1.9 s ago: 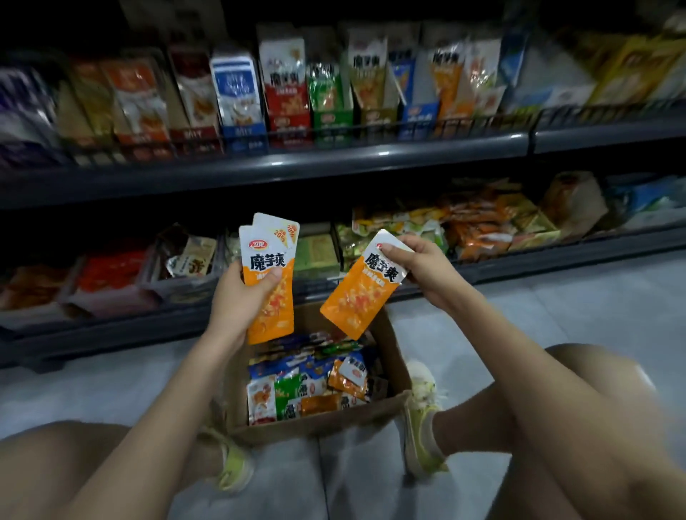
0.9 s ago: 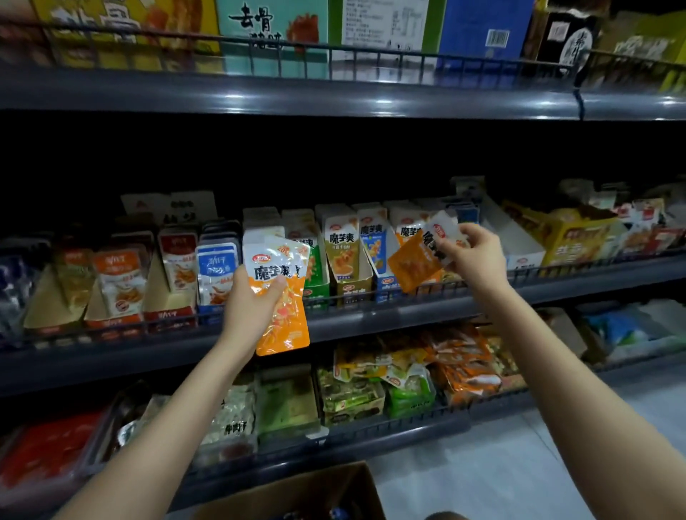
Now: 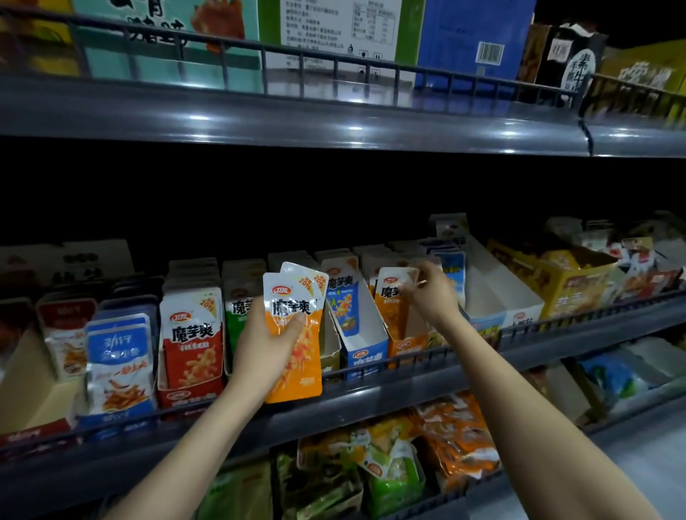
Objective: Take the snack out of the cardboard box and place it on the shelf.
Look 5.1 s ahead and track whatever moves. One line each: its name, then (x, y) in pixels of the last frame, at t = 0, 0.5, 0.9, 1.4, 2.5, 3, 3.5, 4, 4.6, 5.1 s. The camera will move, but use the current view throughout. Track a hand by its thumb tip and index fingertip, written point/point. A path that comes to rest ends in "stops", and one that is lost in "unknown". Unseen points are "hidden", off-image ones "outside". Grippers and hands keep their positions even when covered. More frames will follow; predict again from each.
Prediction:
bunch of orange konjac snack packets: (295, 332) (301, 332) (333, 337) (425, 267) (389, 301) (395, 301) (397, 307) (397, 307) hidden hidden
left hand: (302, 311)/(278, 288) (311, 311)/(291, 289) (345, 325)/(327, 309) (318, 332)/(291, 317) (316, 349)/(278, 314) (316, 349)/(277, 313) (297, 380)/(263, 336) outside outside outside
right hand: (400, 285)/(408, 269) (409, 291)/(410, 264) (347, 311)/(342, 309) (444, 262)/(443, 257) (402, 297)/(404, 275) (405, 297)/(414, 289) (427, 320)/(431, 310) outside outside outside

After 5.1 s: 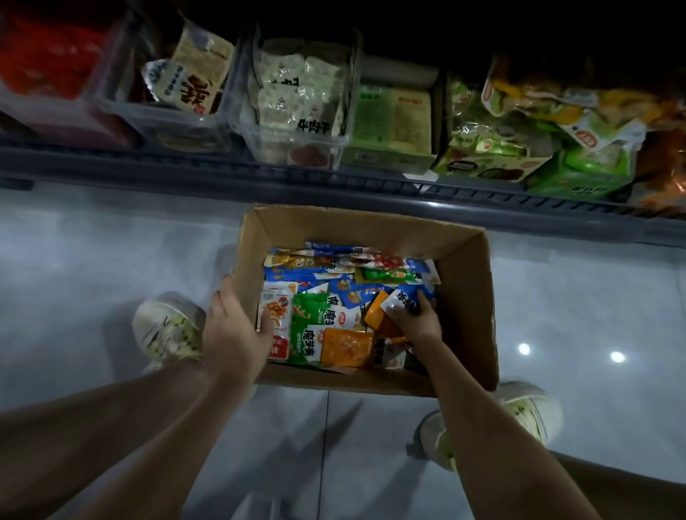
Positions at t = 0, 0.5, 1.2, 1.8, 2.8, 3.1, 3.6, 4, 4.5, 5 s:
blue konjac snack packet: hidden (370, 300) (351, 300) (328, 318) (290, 284) (293, 286) (278, 291) (302, 259) (241, 181) (188, 304)
red and white fish snack packets: (375, 261) (375, 261) (375, 261) (375, 261) (378, 256) (367, 264) (365, 301) (331, 376) (349, 383) (395, 394)
blue and white fish snack packet: (413, 266) (413, 266) (413, 266) (413, 266) (415, 264) (411, 266) (423, 260) (356, 250) (357, 164) (271, 97)
green konjac snack packet: (388, 276) (388, 276) (388, 276) (388, 276) (412, 276) (420, 276) (444, 243) (355, 189) (279, 159) (220, 263)
left hand: (268, 316)/(231, 283) (265, 317)/(232, 283) (260, 310)/(236, 277) (324, 282)/(310, 276) (287, 270)/(284, 255) (288, 270)/(286, 255) (272, 276)/(275, 251) (336, 261)/(345, 260) (337, 180)/(311, 162) (209, 48)/(236, 53)
right hand: (391, 305)/(414, 291) (383, 306)/(391, 288) (363, 302)/(370, 297) (337, 335)/(329, 320) (378, 254)/(375, 266) (380, 279)/(377, 281) (402, 304)/(401, 303) (377, 308)/(381, 322) (347, 283)/(358, 250) (447, 224)/(471, 192)

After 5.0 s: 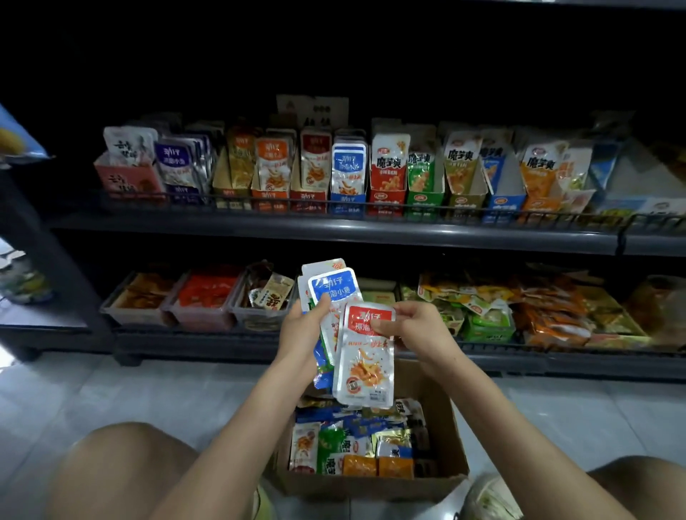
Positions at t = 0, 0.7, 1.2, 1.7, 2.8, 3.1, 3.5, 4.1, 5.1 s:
blue konjac snack packet: (317, 348) (326, 377) (316, 306) (290, 257) (274, 239) (277, 239) (274, 234) (275, 233) (282, 242)
red and white fish snack packets: (366, 355) (345, 317) (333, 260) (334, 158) (312, 176) (313, 176) (315, 167) stops
blue and white fish snack packet: (334, 303) (313, 295) (309, 238) (281, 220) (264, 205) (267, 205) (265, 201) (266, 199) (366, 154)
green konjac snack packet: (323, 341) (362, 356) (349, 290) (305, 220) (287, 205) (289, 205) (286, 199) (287, 198) (299, 215)
left hand: (331, 298)/(332, 297) (338, 290)/(334, 286) (317, 228)/(322, 235) (267, 195)/(277, 200) (249, 178)/(258, 184) (253, 177)/(261, 185) (252, 175)/(258, 180) (254, 172)/(258, 177) (295, 186)/(294, 181)
right hand: (370, 321)/(375, 317) (355, 282)/(362, 283) (340, 241)/(345, 232) (340, 144)/(349, 129) (310, 161)/(313, 146) (315, 156)/(317, 144) (319, 147)/(320, 141) (312, 139)/(320, 131) (370, 151)/(382, 126)

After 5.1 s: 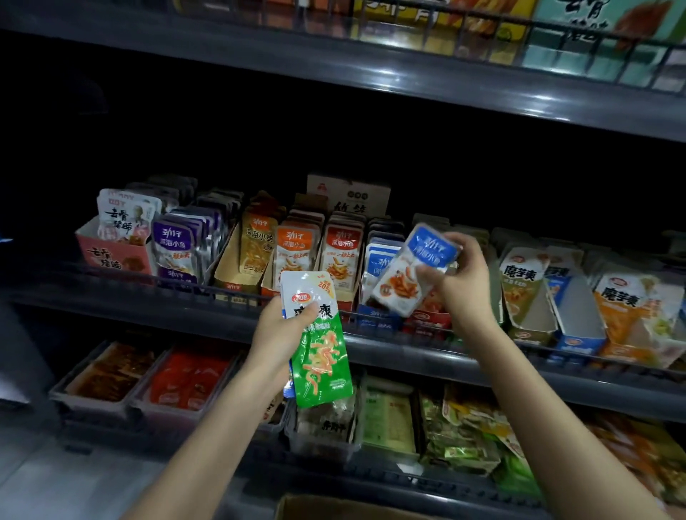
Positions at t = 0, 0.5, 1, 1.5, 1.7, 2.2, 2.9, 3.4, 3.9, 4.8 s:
blue konjac snack packet: (289, 381) (297, 327) (354, 311) (399, 331) (392, 331) (390, 331) (433, 353) (611, 291) (567, 302) (553, 288)
blue and white fish snack packet: (414, 271) (382, 284) (380, 277) stops
green konjac snack packet: (317, 340) (325, 338) (377, 353) (516, 273) (481, 277) (467, 283) (462, 281) stops
left hand: (317, 301)/(316, 296) (332, 301)/(328, 289) (397, 317)/(389, 300) (421, 306)/(419, 298) (415, 304)/(410, 297) (411, 305)/(406, 298) (462, 331)/(455, 320) (467, 315)/(451, 290) (471, 308)/(418, 277) (470, 308)/(432, 277)
right hand: (419, 268)/(438, 241) (392, 289)/(399, 258) (402, 336)/(407, 303) (544, 269)/(554, 263) (502, 272)/(510, 263) (486, 275)/(500, 260) (462, 327)/(470, 317) (657, 289)/(675, 296) (592, 288)/(595, 287) (593, 287)/(594, 269)

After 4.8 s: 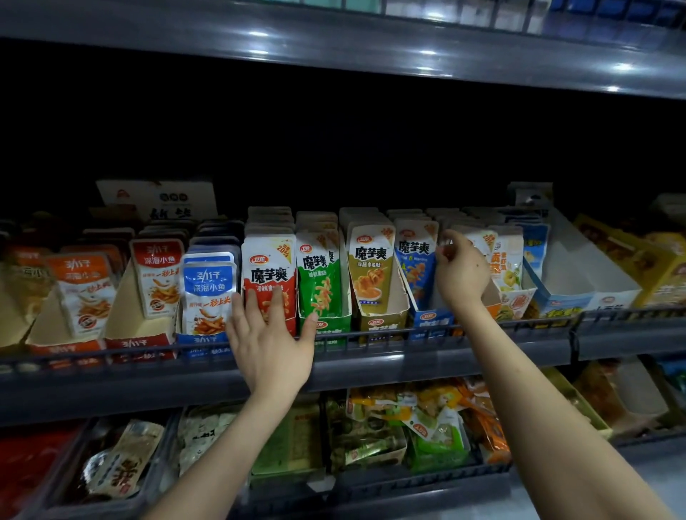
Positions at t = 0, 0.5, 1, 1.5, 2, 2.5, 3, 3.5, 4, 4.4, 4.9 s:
left hand: (312, 306)/(270, 279) (313, 308)/(271, 280) (233, 464)/(200, 424) outside outside outside outside outside outside outside outside
right hand: (444, 252)/(444, 234) (452, 283)/(444, 247) (451, 416)/(447, 388) outside outside outside outside outside outside outside outside

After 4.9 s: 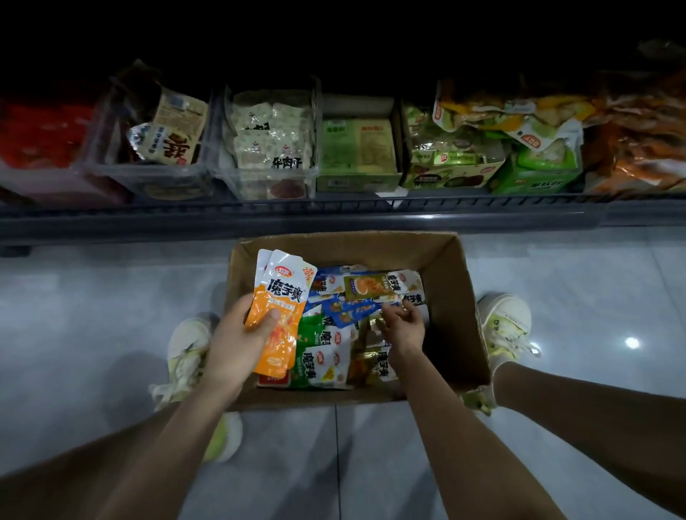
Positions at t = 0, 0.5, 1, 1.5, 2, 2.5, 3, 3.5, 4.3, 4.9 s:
pair of orange konjac snack packets: (279, 313) (301, 303) (302, 308) (292, 289) outside hidden outside hidden hidden hidden
olive-gold konjac snack packet: (382, 285) (382, 285) (408, 296) (480, 268) outside hidden outside outside outside outside
left hand: (277, 304)/(274, 290) (301, 298)/(297, 285) (302, 298)/(298, 284) (284, 273)/(279, 242) outside unknown
right hand: (379, 309)/(395, 302) (387, 289)/(393, 290) (418, 290)/(415, 291) (532, 260)/(531, 275) unknown

